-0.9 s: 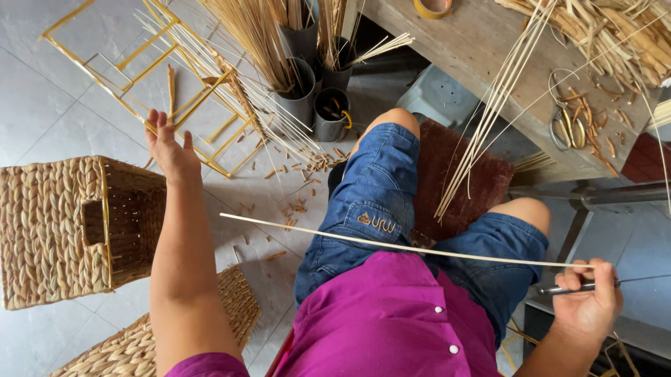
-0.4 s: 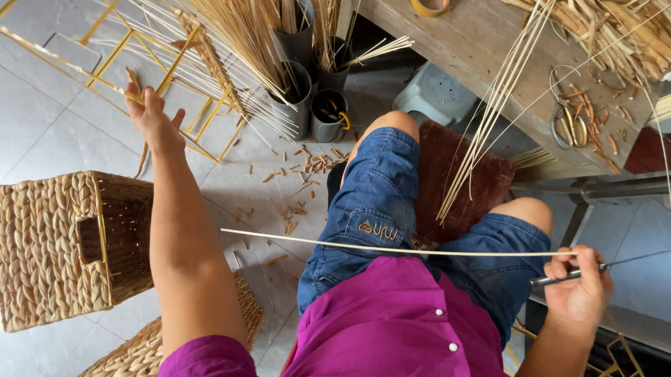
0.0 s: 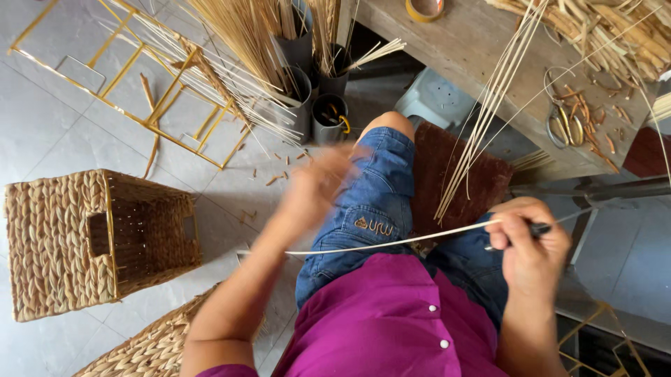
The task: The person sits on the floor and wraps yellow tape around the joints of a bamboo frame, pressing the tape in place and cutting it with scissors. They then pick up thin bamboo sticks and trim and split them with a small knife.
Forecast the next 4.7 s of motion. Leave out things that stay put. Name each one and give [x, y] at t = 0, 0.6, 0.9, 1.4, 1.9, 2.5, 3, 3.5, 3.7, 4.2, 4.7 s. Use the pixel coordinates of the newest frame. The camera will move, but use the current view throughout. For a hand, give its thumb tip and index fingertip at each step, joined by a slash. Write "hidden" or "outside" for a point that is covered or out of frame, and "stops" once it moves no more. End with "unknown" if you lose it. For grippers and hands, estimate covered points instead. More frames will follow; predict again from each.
thin bamboo stick: [383, 245] [386, 218] [417, 244] [406, 257] [401, 258] [401, 256] [399, 259] [400, 260] [400, 260] [400, 259] [397, 253]
small black-handled knife: [540, 228] [517, 246] [534, 280] [505, 301] [497, 302] [494, 303] [496, 304] [497, 305] [497, 305] [497, 305] [493, 301]
left hand: [339, 178]/[352, 175] [474, 216]/[490, 207] [475, 232]/[496, 221] [482, 246]/[495, 238] [482, 249]/[493, 240] [479, 249]/[496, 239] [481, 251]/[494, 243] [484, 253]/[495, 244] [484, 254]/[495, 244] [478, 251]/[497, 242] [471, 254]/[495, 244]
right hand: [510, 217]/[507, 226] [531, 239]/[496, 228] [562, 277]/[517, 236] [532, 291]/[514, 235] [522, 290]/[506, 238] [518, 292]/[501, 242] [518, 293]/[503, 243] [520, 295]/[503, 244] [522, 295]/[505, 245] [519, 294]/[503, 244] [514, 289]/[503, 244]

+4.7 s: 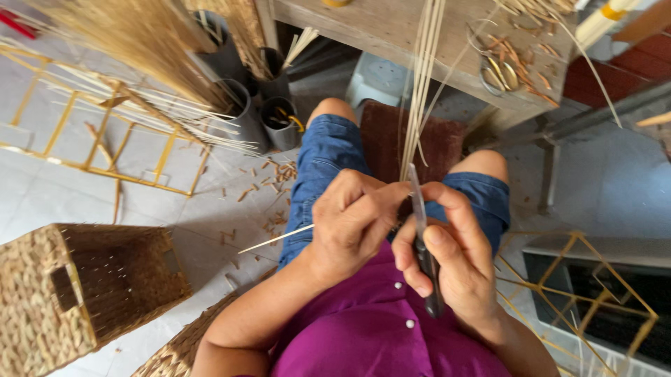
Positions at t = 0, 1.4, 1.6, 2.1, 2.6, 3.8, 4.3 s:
thin bamboo stick: [325, 221] [344, 180] [350, 179] [395, 162] [405, 139] [434, 103] [483, 93]
small black-handled knife: [424, 243] [414, 199] [416, 203] [429, 208] [381, 200] [399, 191] [433, 179]
left hand: [395, 205]/[405, 187] [384, 172]/[384, 160] [387, 168]/[381, 145] [452, 145]/[437, 133] outside [500, 11]/outside [436, 128]/[434, 120]
right hand: [438, 226]/[423, 187] [427, 176]/[407, 160] [426, 176]/[403, 150] [436, 173]/[411, 145] [379, 175]/[360, 164] [401, 165]/[384, 154] [438, 146]/[416, 133]

